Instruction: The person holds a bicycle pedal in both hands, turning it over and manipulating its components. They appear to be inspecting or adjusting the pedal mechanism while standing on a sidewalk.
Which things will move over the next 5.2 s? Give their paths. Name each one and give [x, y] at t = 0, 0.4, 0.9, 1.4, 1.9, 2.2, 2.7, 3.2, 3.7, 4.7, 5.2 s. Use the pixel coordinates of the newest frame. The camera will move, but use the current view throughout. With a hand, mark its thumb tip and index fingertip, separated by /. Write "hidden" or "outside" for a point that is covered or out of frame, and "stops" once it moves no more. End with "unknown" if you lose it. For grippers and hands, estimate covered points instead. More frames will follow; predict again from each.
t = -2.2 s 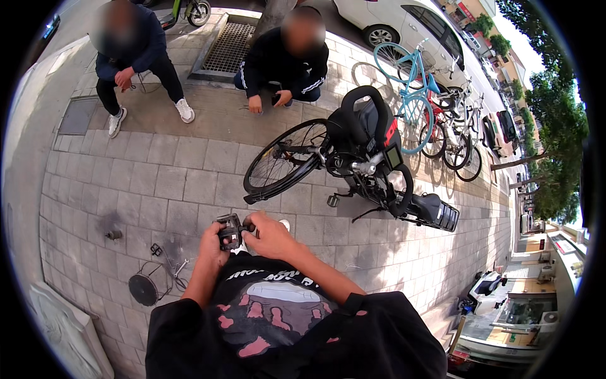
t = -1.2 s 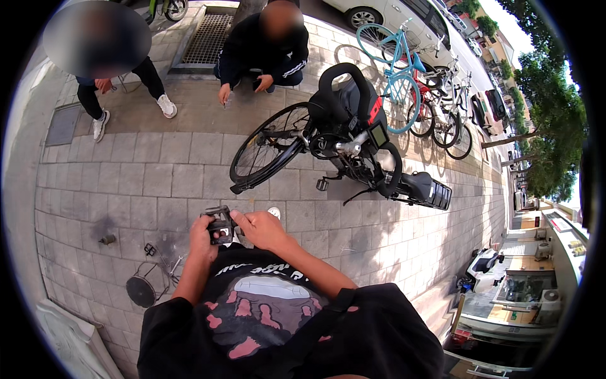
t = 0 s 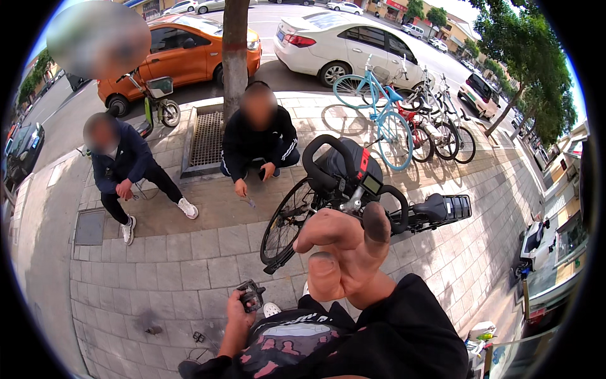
black bicycle pedal: [250, 296] [247, 296] [247, 294] [250, 294] [256, 301] [255, 302] [261, 301] [263, 301] [261, 301] [261, 301] [266, 300]
left hand: [242, 291]/[242, 291] [240, 291]/[242, 291] [240, 288]/[243, 288] [242, 288]/[245, 288] [250, 296]/[252, 296] [248, 297]/[251, 297] [255, 297]/[257, 296] [257, 296]/[259, 296] [256, 295]/[258, 296] [256, 296]/[258, 296] [261, 295]/[262, 295]
right hand: [307, 260]/[372, 194] [301, 242]/[383, 167] [311, 146]/[345, 92] [260, 285]/[265, 276] [266, 295]/[279, 300] [266, 296]/[277, 298] [274, 298]/[278, 291] [273, 297]/[278, 291] [269, 293]/[282, 294] [271, 293]/[285, 299] [280, 292]/[283, 281]

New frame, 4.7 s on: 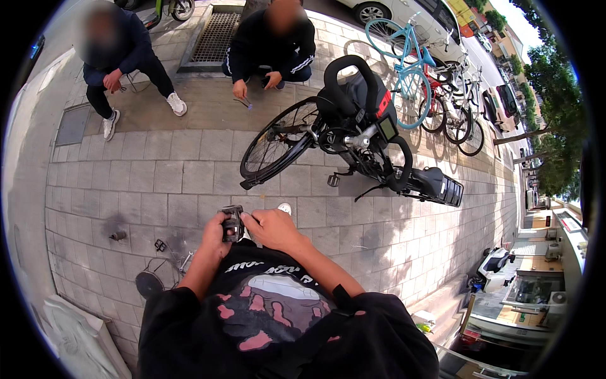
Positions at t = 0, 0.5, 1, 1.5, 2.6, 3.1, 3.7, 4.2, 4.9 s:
black bicycle pedal: [232, 224] [238, 223] [225, 220] [224, 226] [227, 228] [226, 228] [223, 211] [215, 213] [238, 194]
left hand: [228, 215]/[230, 215] [233, 215]/[234, 215] [220, 212]/[220, 215] [217, 216]/[218, 218] [223, 218]/[223, 222] [221, 218]/[223, 220] [216, 200]/[219, 202] [212, 205]/[215, 204] [233, 189]/[236, 190]
right hand: [246, 218]/[259, 227] [256, 218]/[261, 206] [342, 181]/[344, 170] [240, 234]/[247, 224] [236, 230]/[251, 230] [239, 228]/[250, 225] [227, 206]/[247, 211] [218, 209]/[240, 210] [243, 193]/[261, 193]

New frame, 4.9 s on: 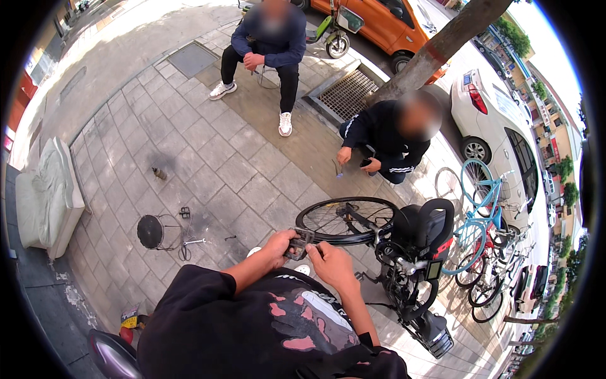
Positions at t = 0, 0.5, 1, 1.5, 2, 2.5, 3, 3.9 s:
left hand: [297, 235]/[298, 237] [302, 242]/[305, 244] [298, 240]/[300, 243] [295, 241]/[296, 243] [291, 238]/[294, 242] [289, 238]/[292, 241] [284, 234]/[286, 238] [285, 235]/[287, 238]
right hand: [310, 248]/[320, 257] [350, 228]/[359, 216] [314, 259]/[321, 249] [313, 256]/[322, 258] [311, 254]/[319, 253] [310, 255]/[316, 251] [311, 254]/[319, 251] [315, 257]/[320, 256]

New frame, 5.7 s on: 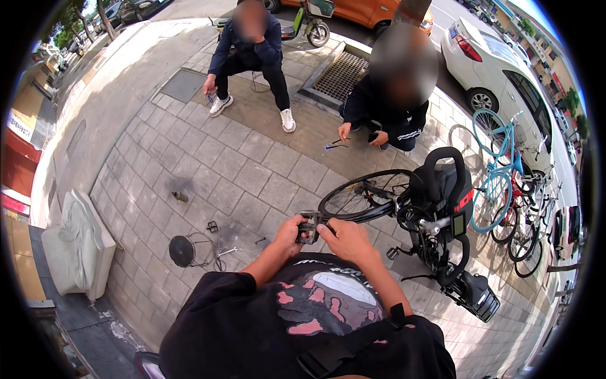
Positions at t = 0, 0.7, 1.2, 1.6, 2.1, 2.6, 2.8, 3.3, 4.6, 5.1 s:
black bicycle pedal: [308, 227] [313, 226] [308, 224] [307, 223] [310, 224] [311, 223] [303, 229] [294, 225] [301, 228] [305, 214]
left hand: [305, 219]/[307, 220] [308, 217]/[310, 219] [304, 216]/[305, 218] [304, 215]/[305, 218] [304, 215]/[306, 218] [307, 219]/[310, 220] [300, 220]/[303, 221] [292, 219]/[295, 219] [289, 214]/[300, 212] [304, 197]/[304, 198]
right hand: [322, 228]/[334, 234] [324, 226]/[335, 232] [322, 227]/[333, 229] [322, 221]/[331, 233] [324, 229]/[332, 226] [334, 217]/[349, 194] [376, 137]/[400, 97] [313, 213]/[315, 215] [332, 221]/[337, 222] [406, 193]/[409, 199]

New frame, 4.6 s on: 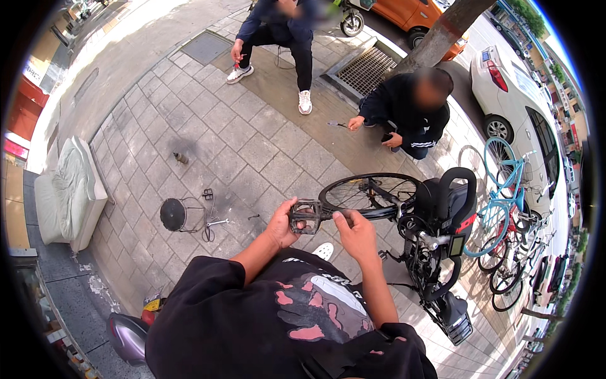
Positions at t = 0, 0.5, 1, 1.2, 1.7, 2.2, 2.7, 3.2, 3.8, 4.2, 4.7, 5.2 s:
black bicycle pedal: [305, 216] [307, 201] [303, 212] [306, 213] [274, 140] [134, 33] [150, 85] [231, 201] [221, 233] [226, 232] stops
left hand: [294, 199]/[306, 199] [310, 183]/[310, 184] [308, 198]/[310, 202] [311, 197]/[313, 202] [268, 129]/[275, 130] [108, 35]/[124, 21] [114, 98]/[132, 80] [217, 190]/[226, 192] [221, 228]/[220, 220] [226, 219]/[226, 220] [226, 228]/[222, 222] [230, 225]/[224, 218]
right hand: [339, 216]/[342, 217] [424, 206]/[425, 213] [440, 204]/[438, 213] [448, 199]/[444, 208] [398, 175]/[394, 188] [384, 169]/[373, 174] [457, 167]/[433, 146] [356, 212]/[346, 215] [357, 245]/[351, 249] [356, 252]/[350, 256] [357, 248]/[351, 251] [359, 246]/[353, 250]

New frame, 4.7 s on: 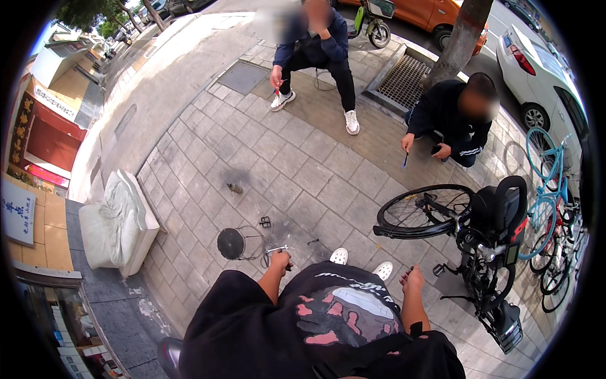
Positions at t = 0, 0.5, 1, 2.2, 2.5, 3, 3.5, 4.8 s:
black bicycle pedal: [286, 262] [289, 258] [294, 250] [325, 249] [385, 279] [412, 311] [398, 300] [391, 294]
left hand: [288, 256]/[283, 251] [292, 254]/[285, 246] [298, 247]/[291, 239] [327, 250]/[328, 238] [380, 278]/[390, 265] [409, 309]/[419, 297] [401, 291]/[401, 285] [389, 286]/[388, 290]
right hand: [417, 265]/[411, 269] [420, 263]/[414, 267] [425, 265]/[419, 268] [421, 299]/[416, 300] [422, 302]/[415, 302] [432, 306]/[421, 304] [419, 300]/[413, 303] [408, 298]/[406, 302]

